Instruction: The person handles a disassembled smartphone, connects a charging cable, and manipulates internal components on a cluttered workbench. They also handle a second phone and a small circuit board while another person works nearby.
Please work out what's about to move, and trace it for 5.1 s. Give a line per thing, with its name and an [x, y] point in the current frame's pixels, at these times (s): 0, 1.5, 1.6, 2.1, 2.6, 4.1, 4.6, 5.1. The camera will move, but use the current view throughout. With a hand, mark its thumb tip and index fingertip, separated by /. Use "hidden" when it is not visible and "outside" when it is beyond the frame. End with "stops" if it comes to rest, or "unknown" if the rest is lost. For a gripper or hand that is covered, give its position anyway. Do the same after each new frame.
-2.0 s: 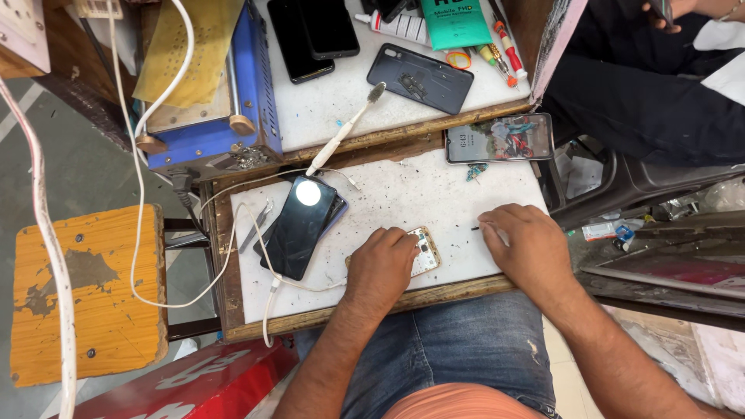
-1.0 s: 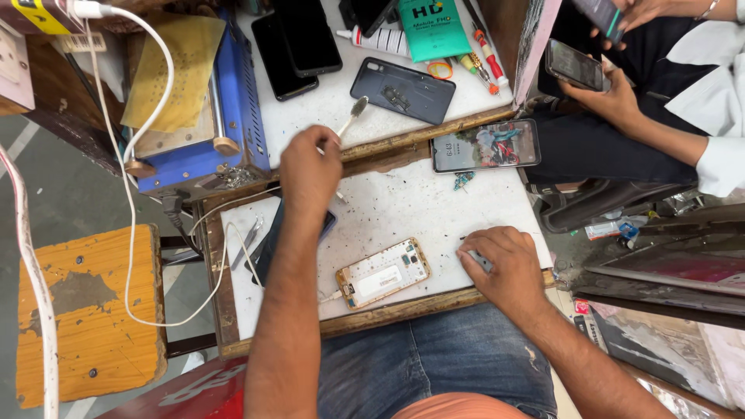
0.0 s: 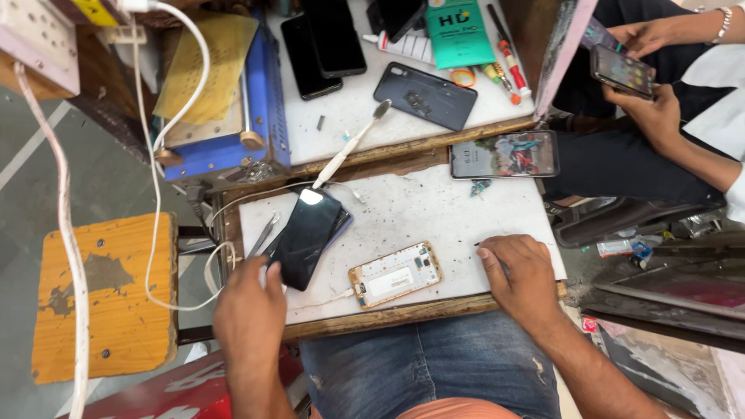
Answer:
left hand: [273, 266]/[260, 258] [345, 280]/[335, 264] [328, 271]/[315, 253] [327, 264]/[294, 225] [404, 307]/[388, 319] [284, 10]/outside [349, 137]/[345, 120] [417, 267]/[416, 261]
right hand: [482, 253]/[482, 249] [405, 226]/[377, 226] [405, 224]/[377, 225] [407, 244]/[408, 258] [620, 243]/[624, 234] [472, 299]/[496, 268] [463, 292]/[483, 261] [429, 277]/[424, 256]

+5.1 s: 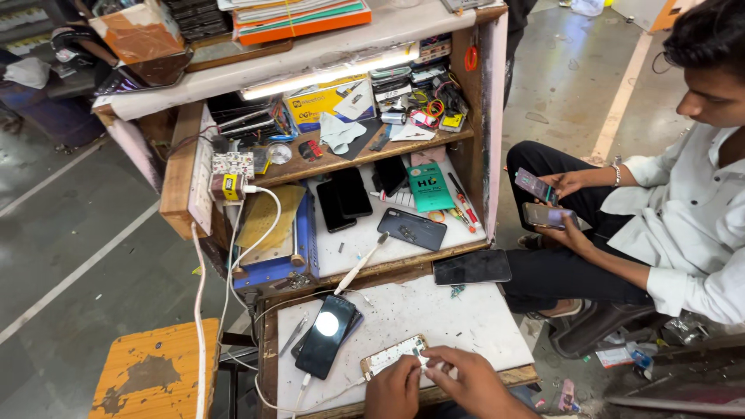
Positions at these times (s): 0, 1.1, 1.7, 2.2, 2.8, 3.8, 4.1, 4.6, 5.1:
black smartphone: [325, 336] [336, 317] [335, 317] [344, 311] [369, 301] [383, 297] [390, 293] [413, 278] [395, 294]
white charging cable: [296, 407] [296, 407] [296, 407] [272, 395] [274, 395] [279, 411] [284, 411] stops
left hand: [419, 366]/[418, 360] [329, 335]/[326, 333] [322, 334]/[319, 332] [331, 314]/[327, 313] [356, 304]/[352, 303] [365, 313]/[362, 314] [359, 326]/[356, 326] [378, 334]/[374, 334] [397, 333]/[393, 331]
right hand: [430, 374]/[424, 355] [355, 356]/[351, 343] [352, 359]/[350, 345] [360, 348]/[353, 339] [381, 336]/[377, 325] [392, 340]/[394, 313] [397, 332]/[402, 312] [428, 311]/[432, 295] [436, 319]/[421, 332]

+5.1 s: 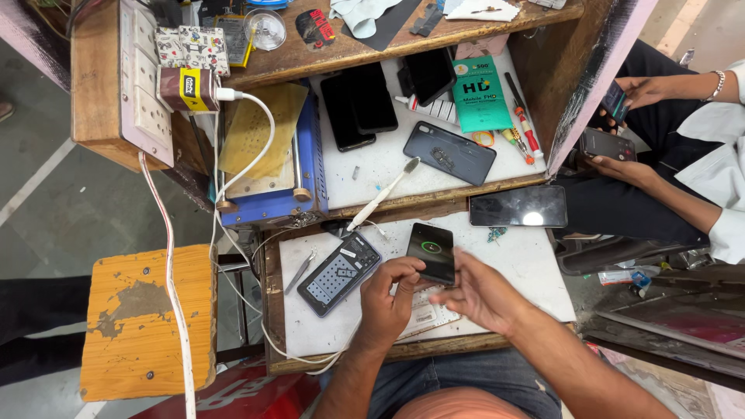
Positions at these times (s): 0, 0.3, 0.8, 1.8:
black smartphone: [431, 254] [422, 253] [418, 248] [412, 254]
left hand: [416, 272]/[411, 269] [410, 255]/[408, 255] [377, 261]/[375, 251] [402, 265]/[401, 256]
right hand: [457, 253]/[438, 263] [449, 275]/[450, 247] [427, 260]/[422, 241] [421, 267]/[418, 248]

